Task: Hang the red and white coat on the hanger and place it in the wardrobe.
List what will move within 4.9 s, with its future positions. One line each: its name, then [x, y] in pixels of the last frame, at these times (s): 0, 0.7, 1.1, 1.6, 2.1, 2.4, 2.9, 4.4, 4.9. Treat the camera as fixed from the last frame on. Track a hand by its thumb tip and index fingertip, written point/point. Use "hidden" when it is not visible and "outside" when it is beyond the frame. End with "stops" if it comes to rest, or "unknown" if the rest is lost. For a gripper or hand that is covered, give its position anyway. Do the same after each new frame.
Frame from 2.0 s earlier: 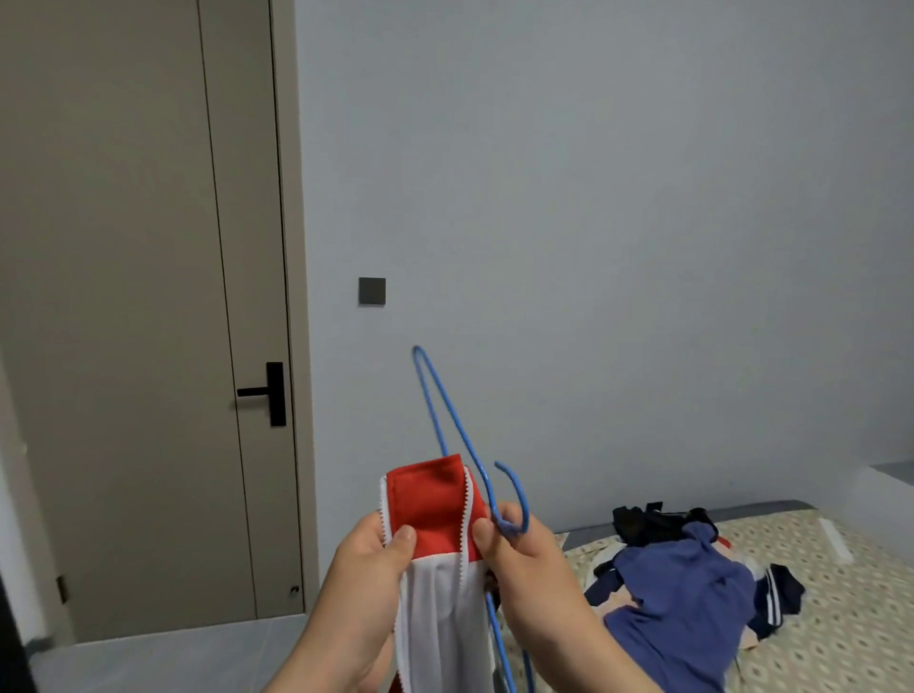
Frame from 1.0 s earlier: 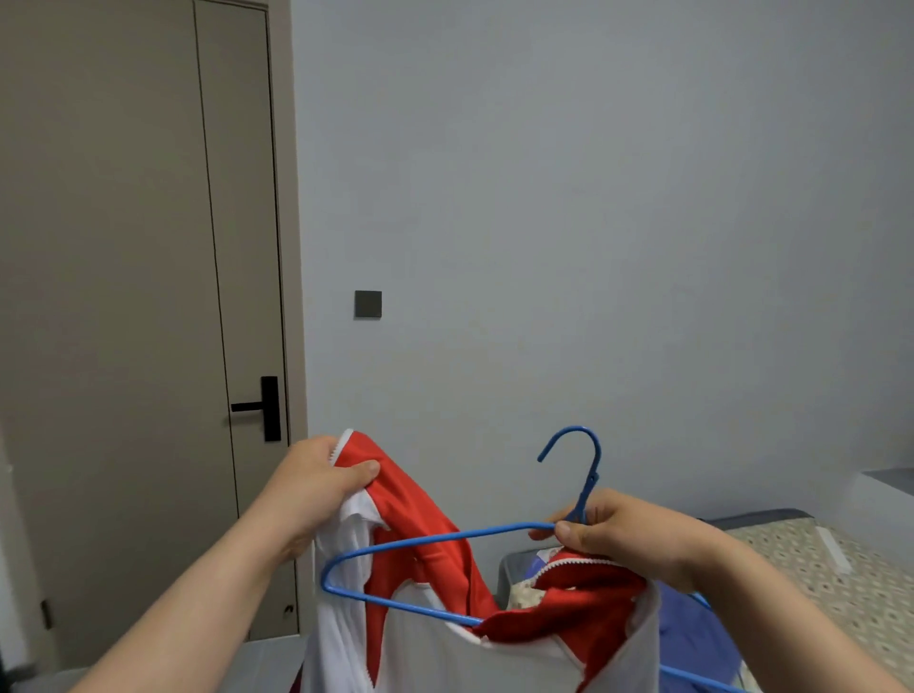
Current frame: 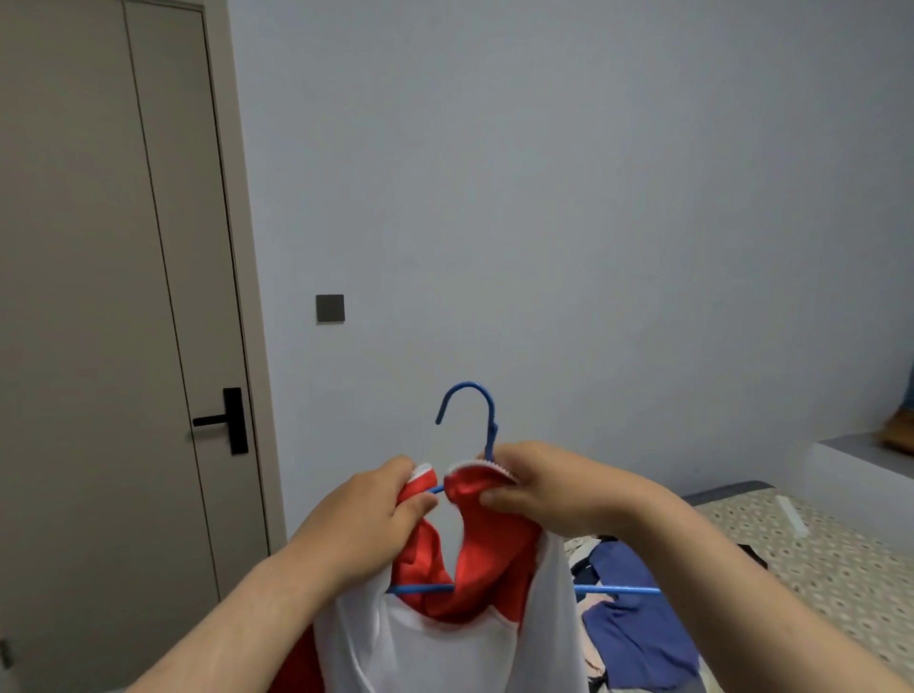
red and white zip-up coat: [450, 636] [437, 601] [422, 606] [399, 616] [389, 599] [401, 592] [398, 592] [413, 602] [474, 647]
blue wire hanger: [478, 522] [400, 501] [389, 521] [387, 517] [368, 473] [423, 484] [417, 475] [460, 466] [515, 512]
left hand: [434, 486]/[407, 498] [348, 466]/[314, 515] [341, 473]/[313, 507] [342, 458]/[307, 483] [317, 433]/[288, 465] [378, 443]/[339, 468] [365, 447]/[335, 461] [292, 482]/[313, 514] [366, 569]/[357, 553]
right hand: [479, 494]/[465, 482] [582, 418]/[592, 456] [561, 402]/[557, 441] [537, 458]/[583, 481] [562, 436]/[587, 458] [517, 421]/[523, 458] [477, 475]/[494, 482] [529, 463]/[564, 489] [590, 510]/[624, 545]

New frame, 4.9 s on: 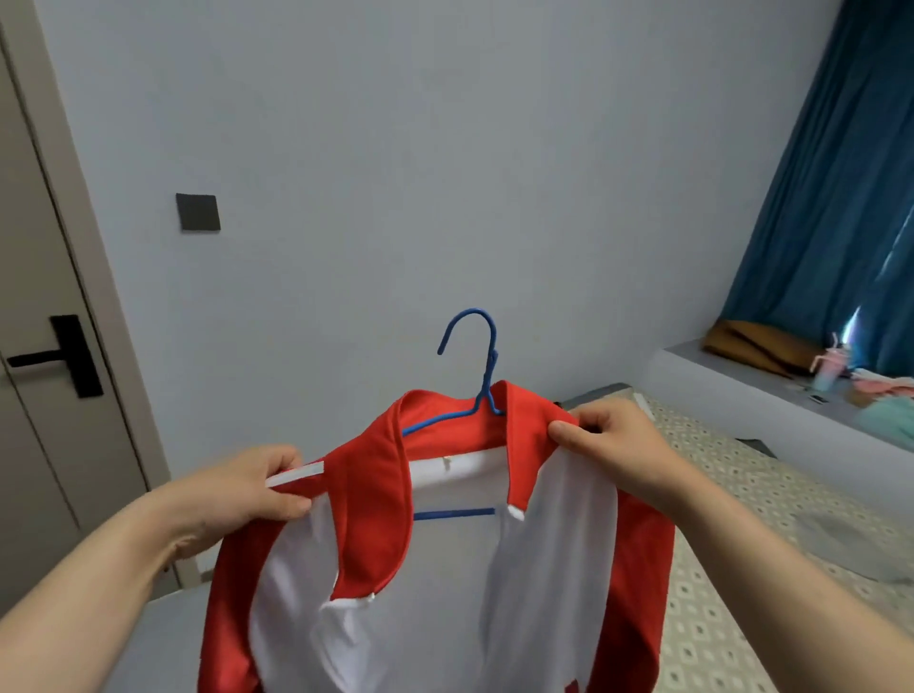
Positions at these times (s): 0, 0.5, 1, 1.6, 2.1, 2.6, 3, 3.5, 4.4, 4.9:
red and white zip-up coat: [443, 572] [632, 558] [765, 506] [649, 423] [560, 414] [569, 485] [615, 544] [766, 592] [616, 611] [585, 629]
blue wire hanger: [474, 436] [673, 442] [773, 402] [662, 360] [559, 364] [552, 427] [592, 478] [739, 477] [588, 565] [534, 548]
left hand: [312, 516]/[295, 500] [531, 438]/[499, 457] [654, 393]/[637, 403] [584, 357]/[575, 367] [500, 381]/[489, 393] [511, 456]/[501, 471] [569, 527]/[563, 545] [734, 542]/[747, 573] [560, 604]/[560, 620] [527, 593]/[512, 576]
right hand: [545, 426]/[578, 455] [756, 450]/[795, 487] [858, 404]/[878, 434] [701, 370]/[724, 374] [589, 361]/[610, 365] [595, 426]/[593, 428] [629, 465]/[627, 470] [780, 463]/[772, 468] [621, 544]/[628, 549] [572, 554]/[561, 526]

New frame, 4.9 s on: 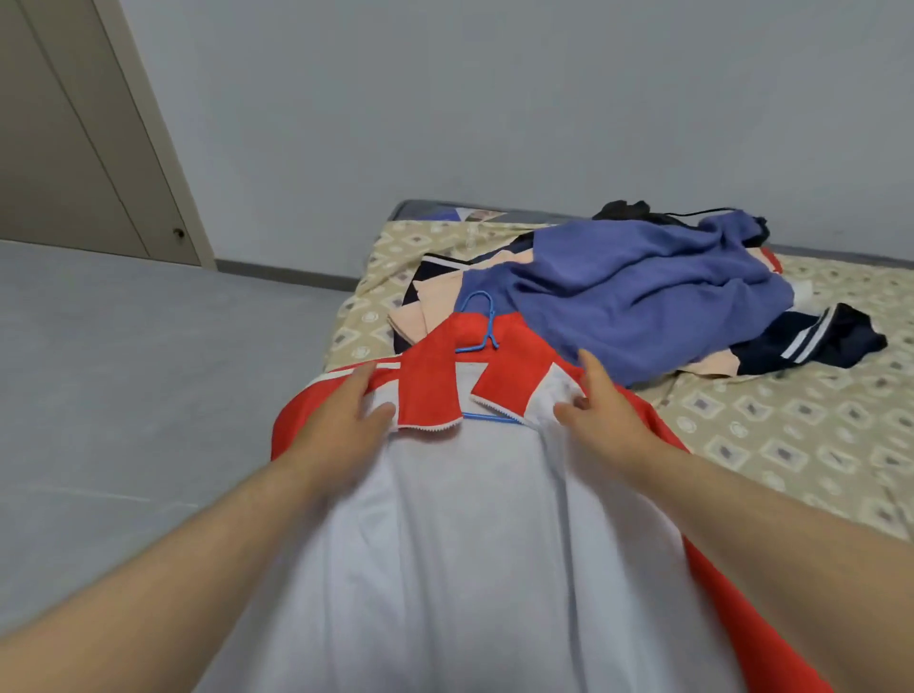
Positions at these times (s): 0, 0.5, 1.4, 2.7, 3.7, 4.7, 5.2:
red and white zip-up coat: [478, 550] [485, 684] outside outside outside [488, 610] [487, 568]
left hand: [388, 402]/[386, 361] outside outside outside outside [510, 596]/[423, 537] [507, 617]/[440, 566]
right hand: [558, 409]/[573, 351] outside outside outside [528, 558]/[531, 581] [510, 427]/[504, 427] [514, 321]/[521, 325]

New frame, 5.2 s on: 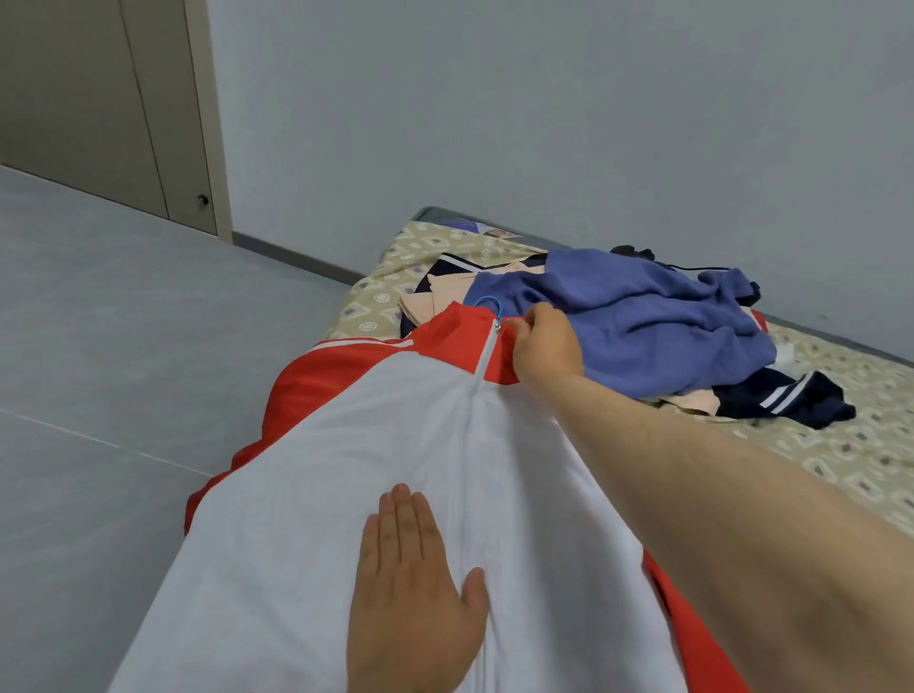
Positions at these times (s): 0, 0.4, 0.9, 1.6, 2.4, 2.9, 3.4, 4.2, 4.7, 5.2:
red and white zip-up coat: [457, 543] [451, 537] [473, 632] hidden hidden hidden hidden hidden hidden hidden
blue wire hanger: [490, 307] [490, 307] [467, 419] hidden hidden hidden hidden hidden hidden hidden
left hand: [472, 586]/[411, 534] [473, 589]/[413, 543] [453, 613]/[466, 595] unknown
right hand: [520, 319]/[526, 325] [546, 379]/[559, 391] [583, 473]/[599, 496] unknown

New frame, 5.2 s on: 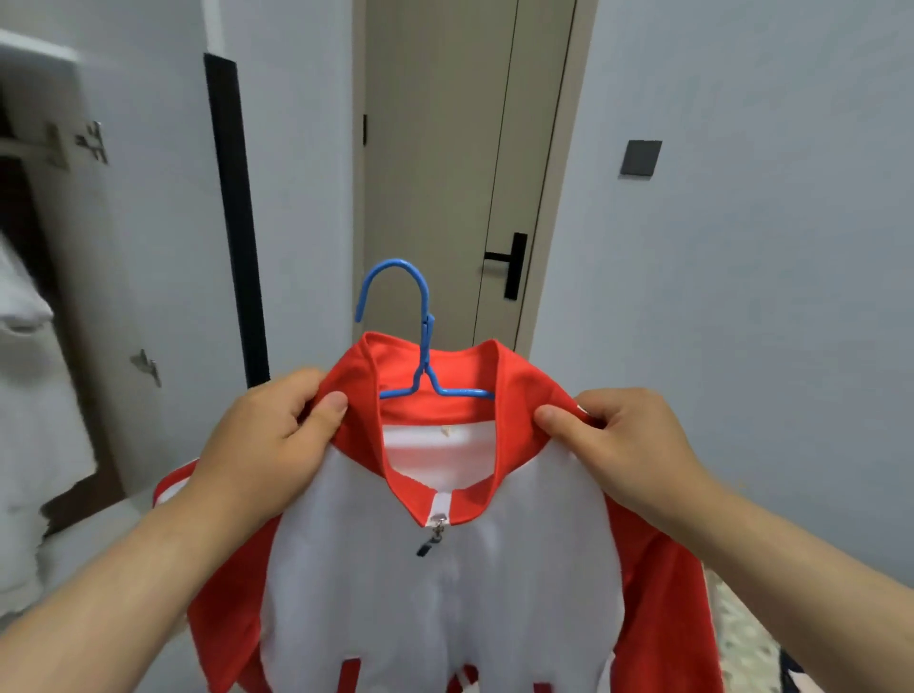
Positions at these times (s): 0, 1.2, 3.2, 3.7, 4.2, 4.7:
red and white zip-up coat: [443, 586] outside outside outside outside outside
blue wire hanger: [427, 400] outside outside outside outside outside
left hand: [340, 392]/[331, 416] outside unknown
right hand: [539, 409]/[587, 445] outside/[103, 97] [4, 187]/[52, 195] [29, 195]/[68, 204] outside outside

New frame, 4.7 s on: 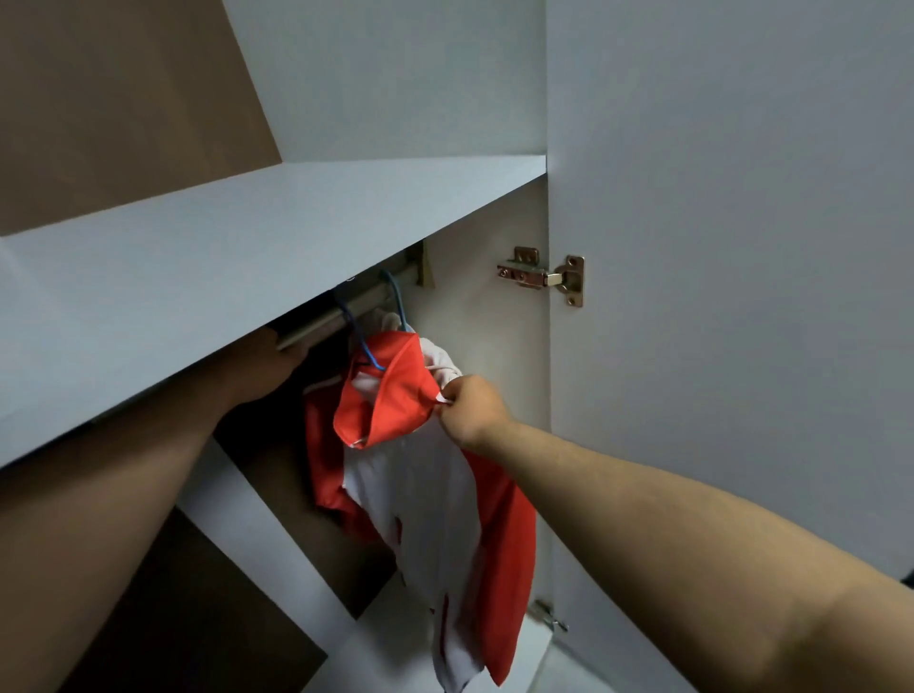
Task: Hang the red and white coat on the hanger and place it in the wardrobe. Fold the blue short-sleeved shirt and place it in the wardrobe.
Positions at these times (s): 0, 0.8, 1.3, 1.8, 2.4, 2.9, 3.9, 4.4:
left hand: [303, 342]/[280, 355] [303, 341]/[273, 351] [367, 406]/[358, 371] [597, 505]/[597, 458] outside unknown
right hand: [439, 406]/[441, 416] [467, 456]/[478, 462] [552, 475]/[547, 453] [776, 538]/[760, 475] outside unknown

